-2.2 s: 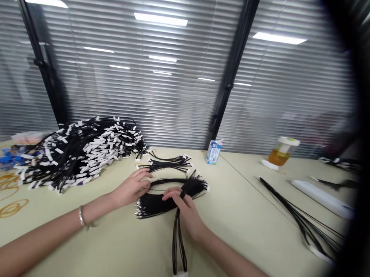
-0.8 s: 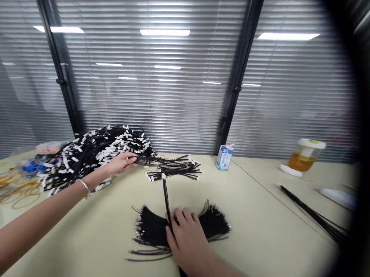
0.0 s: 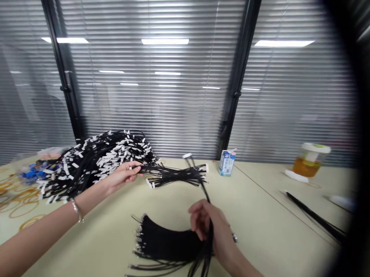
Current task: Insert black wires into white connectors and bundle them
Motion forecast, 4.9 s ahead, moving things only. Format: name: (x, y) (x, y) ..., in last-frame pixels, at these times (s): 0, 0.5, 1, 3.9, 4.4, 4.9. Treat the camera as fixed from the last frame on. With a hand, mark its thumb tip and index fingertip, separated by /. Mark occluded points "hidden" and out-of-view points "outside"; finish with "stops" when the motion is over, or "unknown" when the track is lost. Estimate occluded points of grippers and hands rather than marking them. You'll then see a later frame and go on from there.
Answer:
black wire harness with white connectors: (210, 219) (242, 184) (233, 189) hidden (272, 204) (249, 204)
bunch of black wires with white connectors: (168, 171) (188, 193) (185, 205) hidden (323, 236) (323, 236)
left hand: (142, 168)/(144, 167) (146, 194)/(152, 183) (141, 204)/(149, 197) (154, 186)/(155, 180) (153, 181)/(152, 177) (145, 193)/(150, 187)
right hand: (203, 198)/(191, 210) (242, 188)/(245, 172) (218, 200)/(219, 183) unknown

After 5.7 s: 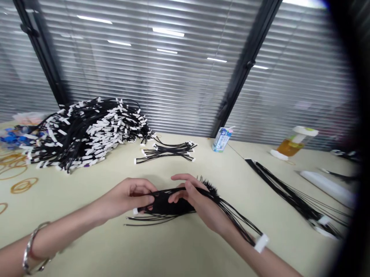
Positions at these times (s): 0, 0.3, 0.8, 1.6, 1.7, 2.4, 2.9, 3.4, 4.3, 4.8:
black wire harness with white connectors: (208, 195) (194, 182) (179, 181) (158, 241) (159, 239) (169, 232) (171, 257) (168, 252) stops
single black wire: hidden hidden hidden hidden (173, 193) (183, 183) (158, 213) (159, 209) (160, 213) (159, 214)
left hand: (156, 199)/(158, 197) (142, 175)/(144, 168) (121, 158)/(126, 152) (142, 179)/(146, 175) (141, 179)/(146, 176) (142, 183)/(146, 179) (144, 194)/(147, 186) (142, 196)/(146, 190) stops
right hand: (187, 181)/(173, 180) (190, 179)/(176, 176) (189, 195)/(173, 185) (175, 199)/(174, 201) (178, 195)/(177, 198) (184, 183)/(174, 177) (153, 219)/(144, 211) (161, 215)/(155, 210) (162, 216)/(160, 214) (162, 215)/(160, 214)

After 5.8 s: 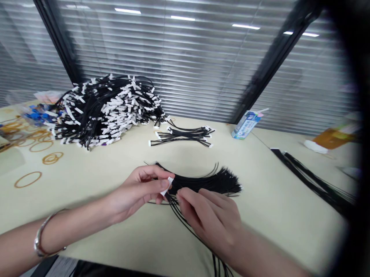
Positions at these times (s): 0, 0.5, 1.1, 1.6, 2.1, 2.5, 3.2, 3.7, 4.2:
black wire harness with white connectors: (198, 235) (198, 237) (177, 230) (180, 230) (184, 229) (193, 229) (193, 229) (193, 230) (194, 232)
single black wire: hidden hidden hidden (185, 177) (196, 175) (179, 191) (183, 190) (182, 194) (182, 195)
left hand: (169, 182)/(171, 177) (172, 186)/(172, 181) (163, 176)/(164, 173) (162, 175)/(164, 172) (162, 172)/(163, 168) stops
right hand: (182, 202)/(181, 195) (182, 198)/(180, 195) (185, 180)/(182, 182) (189, 178)/(186, 180) (196, 179)/(190, 173) (180, 198)/(173, 187) (183, 192)/(179, 192) (182, 195)/(181, 196) (184, 196)/(185, 199)

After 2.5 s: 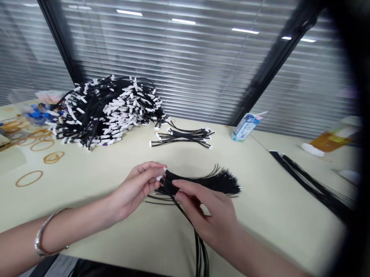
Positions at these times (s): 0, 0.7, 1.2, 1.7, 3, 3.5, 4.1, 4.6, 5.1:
black wire harness with white connectors: (194, 228) (194, 227) (194, 229) (195, 230) (194, 231) (194, 232) (194, 232) (193, 233) (183, 229)
single black wire: (180, 190) (184, 190) (183, 193) (183, 194) (182, 196) (182, 197) (182, 197) (181, 197) hidden
left hand: (163, 170)/(164, 167) (163, 173)/(165, 168) (163, 171)/(165, 168) (164, 173)/(165, 169) (165, 174)/(166, 170) (165, 174)/(166, 170) (167, 176)/(167, 172) (169, 179)/(170, 176) (164, 177)/(166, 174)
right hand: (181, 197)/(175, 186) (184, 191)/(181, 191) (184, 195)/(182, 195) (185, 196)/(186, 198) (185, 199)/(186, 203) (185, 198)/(189, 210) (184, 198)/(185, 203) (183, 199)/(184, 202) (185, 179)/(182, 183)

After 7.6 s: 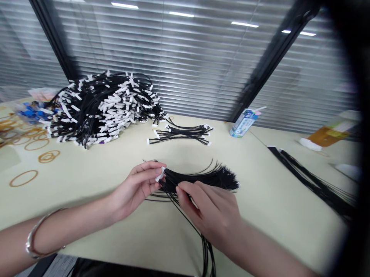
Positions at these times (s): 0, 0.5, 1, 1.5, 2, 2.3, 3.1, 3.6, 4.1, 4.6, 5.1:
black wire harness with white connectors: (198, 229) (197, 229) (196, 229) (179, 227) (179, 227) (179, 227) (201, 225) (199, 220) stops
left hand: (162, 171)/(164, 166) (164, 173)/(166, 168) (165, 174)/(167, 170) (162, 176)/(164, 174) (161, 175)/(163, 173) (161, 174)/(162, 172) (159, 168)/(160, 163) stops
right hand: (181, 192)/(182, 194) (181, 191)/(182, 193) (181, 194)/(181, 193) (180, 179)/(179, 179) (183, 179)/(181, 183) (187, 174)/(184, 176) (185, 186)/(181, 184) (185, 186)/(184, 183) (185, 186)/(183, 183) (185, 185)/(185, 182) (185, 186)/(185, 186)

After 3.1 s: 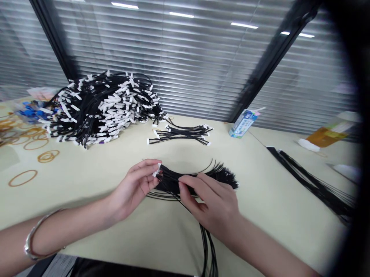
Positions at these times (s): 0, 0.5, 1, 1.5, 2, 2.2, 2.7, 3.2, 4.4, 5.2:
black wire harness with white connectors: (201, 225) (198, 220) (197, 219) (197, 219) (196, 220) stops
right hand: (185, 186)/(181, 184) (185, 186)/(184, 182) (184, 186)/(183, 183) (184, 185)/(185, 182) (185, 186)/(185, 186) (185, 189)/(186, 190) (184, 188)/(185, 188) (184, 187)/(185, 187) (184, 189)/(185, 190) (182, 192)/(184, 191)

